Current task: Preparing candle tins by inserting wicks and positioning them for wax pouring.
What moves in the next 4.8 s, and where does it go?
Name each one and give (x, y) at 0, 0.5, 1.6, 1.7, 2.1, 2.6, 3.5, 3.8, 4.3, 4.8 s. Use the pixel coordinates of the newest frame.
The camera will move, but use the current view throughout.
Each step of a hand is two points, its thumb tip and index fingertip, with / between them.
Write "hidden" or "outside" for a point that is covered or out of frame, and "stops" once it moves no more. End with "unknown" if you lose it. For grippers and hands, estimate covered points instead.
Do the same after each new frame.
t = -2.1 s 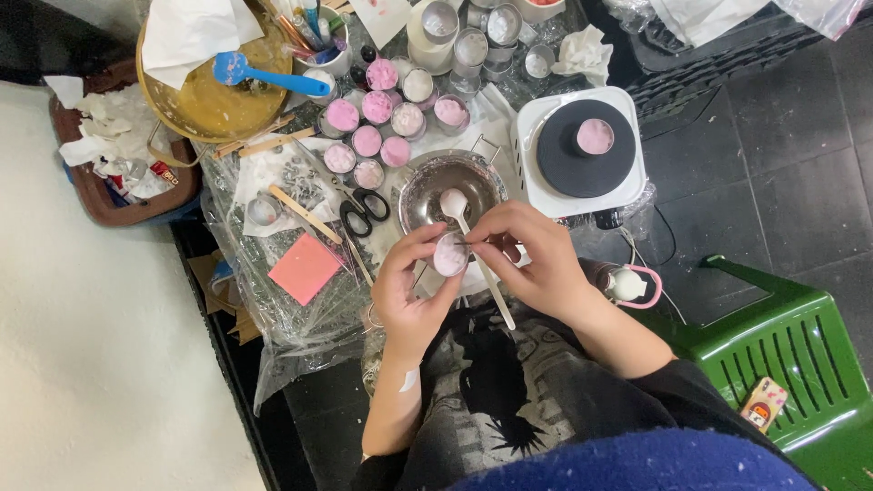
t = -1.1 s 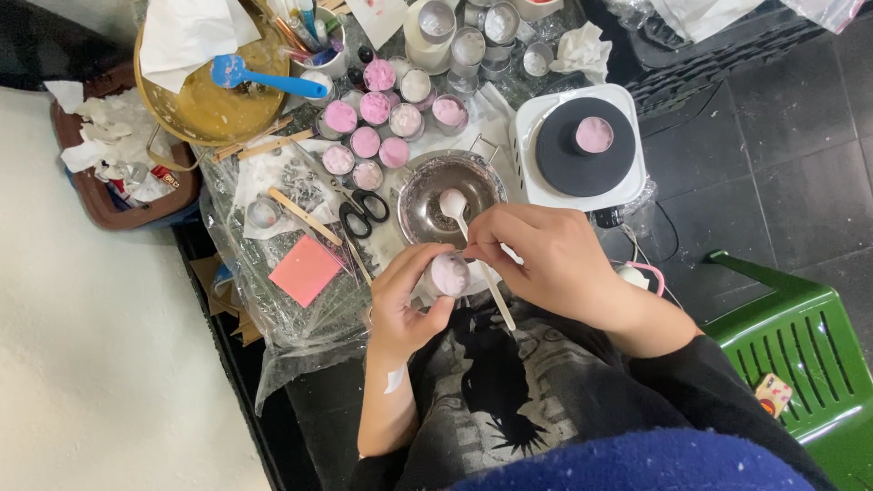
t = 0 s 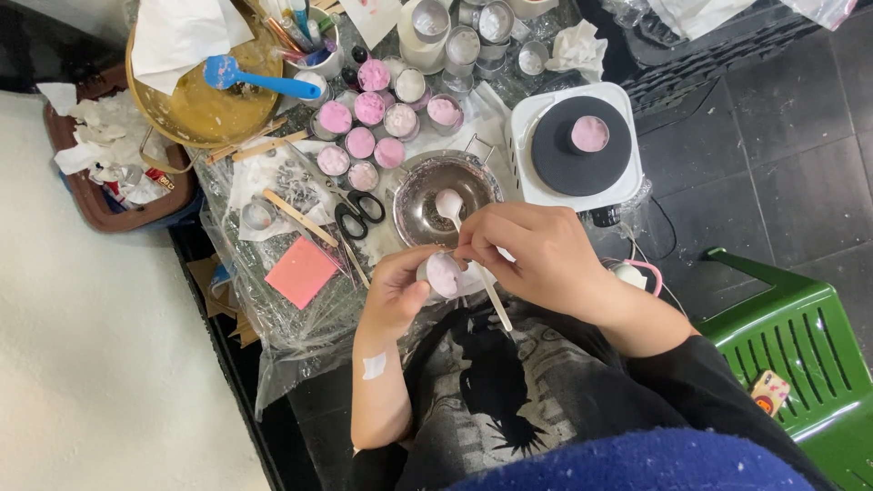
small metal tin of pale pink wax: (443, 273) (442, 267) (448, 249) (447, 251) (446, 247) (445, 245) (438, 242) (438, 241) (453, 212) (586, 181)
thin metal pin tool: (454, 255) (453, 243) (452, 229) (449, 231) (448, 228) (452, 224) (459, 216) hidden hidden hidden
left hand: (424, 287)/(446, 252) (415, 262)/(456, 258) (454, 262)/(427, 236) (453, 264)/(430, 238) (451, 260)/(432, 240) (451, 256)/(437, 238) (447, 255)/(412, 246) (449, 261)/(419, 234) (429, 238)/(419, 243) (426, 237)/(417, 225)
right hand: (478, 250)/(495, 251) (469, 246)/(487, 243) (469, 234)/(463, 224) (467, 235)/(460, 223) (470, 235)/(459, 226) (470, 238)/(457, 231) (459, 222)/(471, 215) (452, 248)/(443, 198) (449, 235)/(455, 187) (555, 206)/(582, 160)

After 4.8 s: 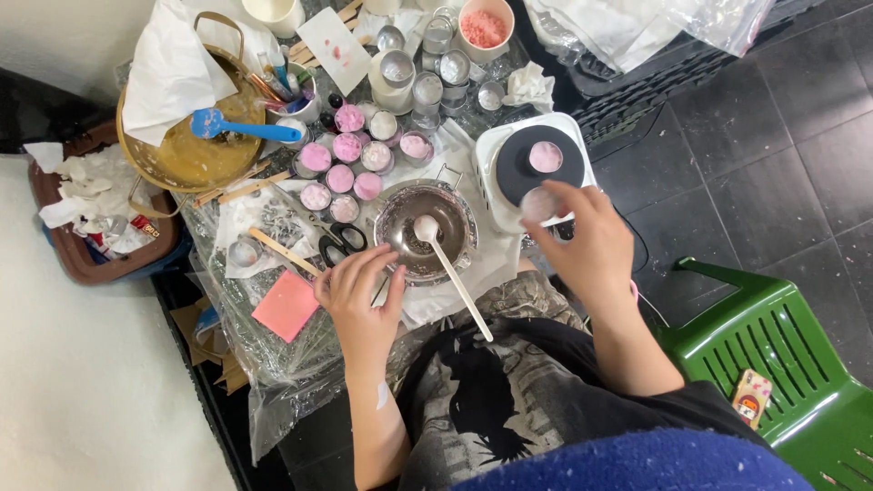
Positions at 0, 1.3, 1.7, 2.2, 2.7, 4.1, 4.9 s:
small metal tin of pale pink wax: (344, 209) (344, 209) (340, 223) (398, 272) (411, 263) (407, 269) (400, 266)
thin metal pin tool: hidden hidden hidden (442, 257) (435, 279) (436, 260) (433, 254)
left hand: (403, 268)/(394, 257) (355, 246)/(326, 224) (363, 230)/(332, 207) (393, 285)/(404, 248) (428, 282)/(404, 238) (432, 284)/(414, 244) (432, 270)/(400, 245)
right hand: (518, 229)/(537, 187) (463, 249)/(440, 228) (454, 254)/(432, 233) (459, 257)/(447, 242) (454, 280)/(445, 270) (453, 269)/(441, 261) (456, 258)/(449, 247)

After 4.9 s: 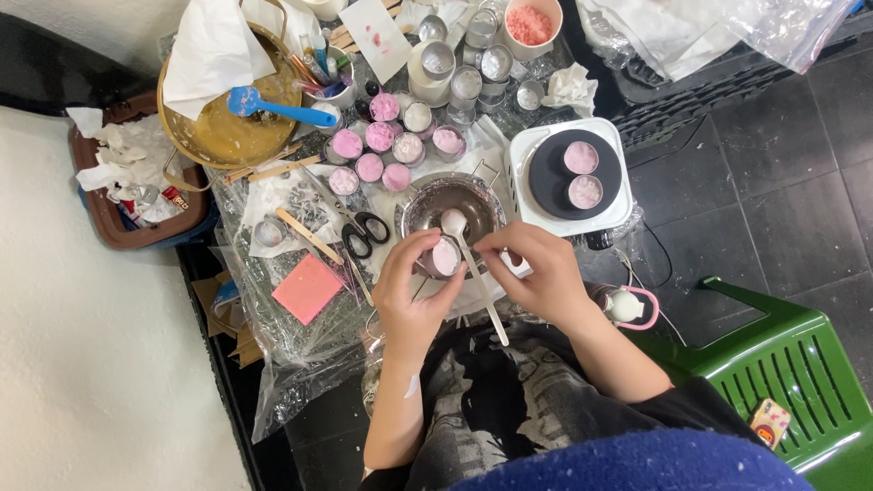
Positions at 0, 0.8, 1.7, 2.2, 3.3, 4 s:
left hand: (462, 263)/(433, 235) (468, 272)/(440, 244) (454, 275)/(443, 238) (461, 279)/(446, 235) (462, 282)/(433, 243) (472, 287)/(437, 258)
right hand: (487, 253)/(482, 242) (492, 245)/(483, 235) (486, 254)/(472, 245) (471, 260)/(465, 242) (473, 253)/(467, 240) (473, 261)/(465, 247)

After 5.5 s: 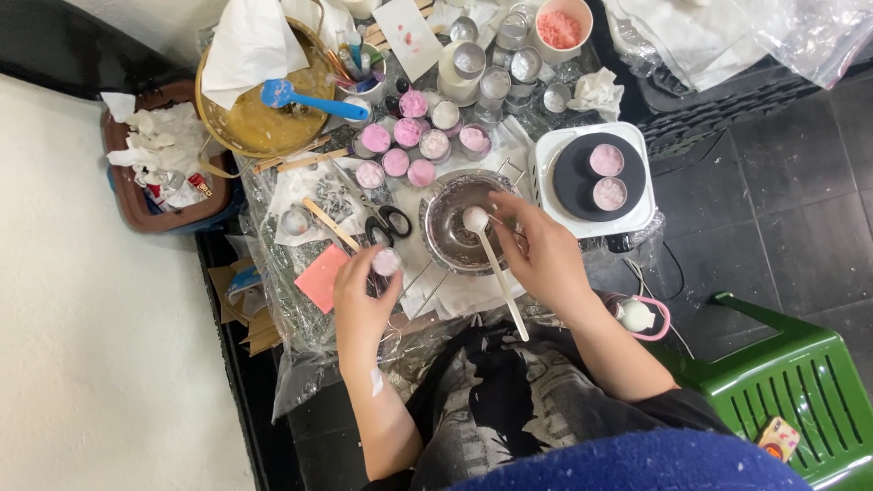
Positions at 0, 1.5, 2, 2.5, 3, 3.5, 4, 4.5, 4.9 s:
small metal tin of pale pink wax: (370, 175) (442, 252) (454, 251) (454, 254) (463, 244) (460, 233) (468, 235) (464, 231) (461, 240)
left hand: (400, 271)/(380, 245) (430, 267)/(428, 229) (431, 255)/(449, 222) (433, 259)/(450, 228) (461, 260)/(459, 222) (464, 256)/(453, 210) (480, 255)/(466, 213) (479, 242)/(450, 203) (478, 247)/(448, 213)
right hand: (499, 229)/(495, 193) (489, 261)/(482, 246) (495, 261)/(492, 250) (491, 272)/(484, 265) (496, 266)/(485, 259) (491, 255)/(486, 244) (499, 247)/(493, 236) (492, 248)/(487, 239) (490, 251)/(486, 243)

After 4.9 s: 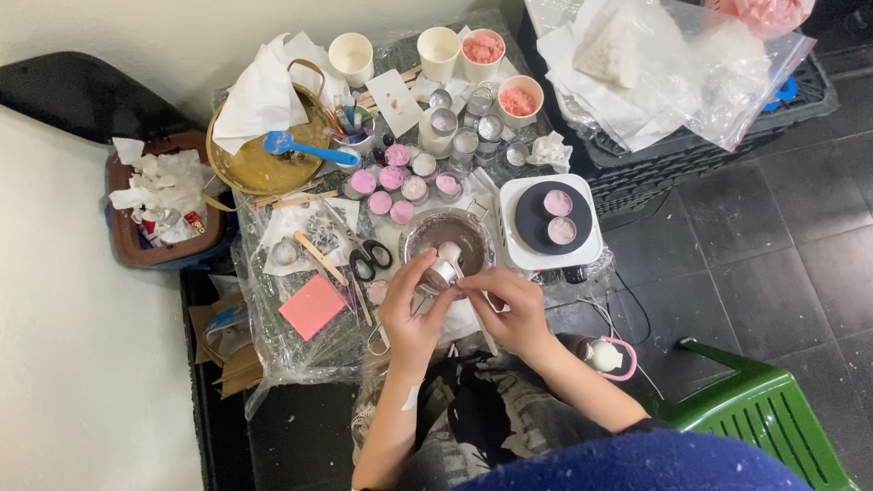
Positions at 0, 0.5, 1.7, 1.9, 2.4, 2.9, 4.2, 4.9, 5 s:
left hand: (455, 286)/(429, 254) (451, 290)/(411, 250) (431, 294)/(422, 263) (413, 288)/(421, 249) (420, 288)/(427, 252) (442, 296)/(432, 264) (455, 292)/(437, 263) stops
right hand: (466, 290)/(462, 281) (477, 276)/(471, 267) (476, 286)/(474, 280) (475, 285)/(473, 276) (479, 287)/(472, 276) (483, 283)/(483, 273) (484, 270)/(469, 244) (490, 284)/(451, 251) (488, 277)/(463, 236)

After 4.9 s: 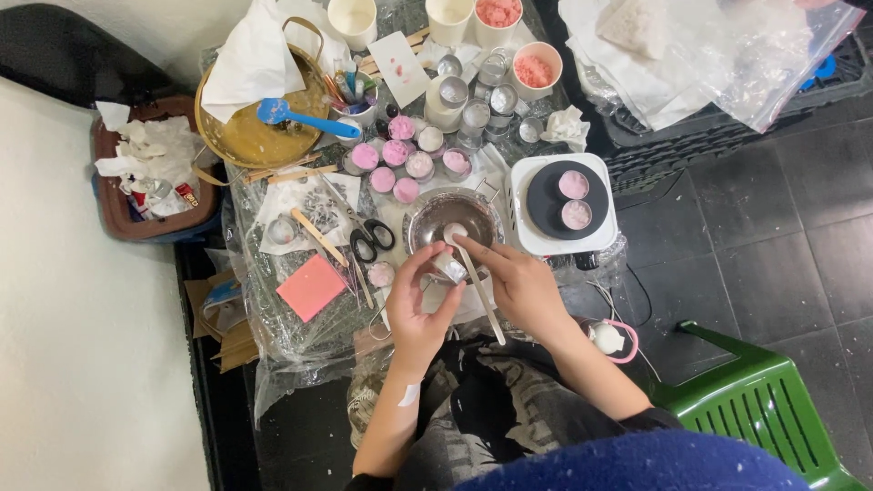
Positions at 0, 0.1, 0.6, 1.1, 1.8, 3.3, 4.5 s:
small metal tin of bright pink wax: (364, 157) (364, 157) (364, 157) (364, 157) (364, 157) (364, 157) (447, 245)
thin metal pin tool: hidden hidden hidden (468, 291) (465, 289) hidden (473, 264)
left hand: (461, 285)/(432, 247) (461, 285)/(435, 253) (465, 289)/(443, 258) (461, 300)/(440, 253) (470, 298)/(448, 254) (378, 208)/(360, 179) (427, 255)/(444, 230)
right hand: (496, 273)/(456, 238) (494, 266)/(469, 223) (499, 264)/(474, 228) (483, 293)/(476, 287) (489, 290)/(473, 286) (475, 261)/(476, 245) (496, 268)/(486, 256)

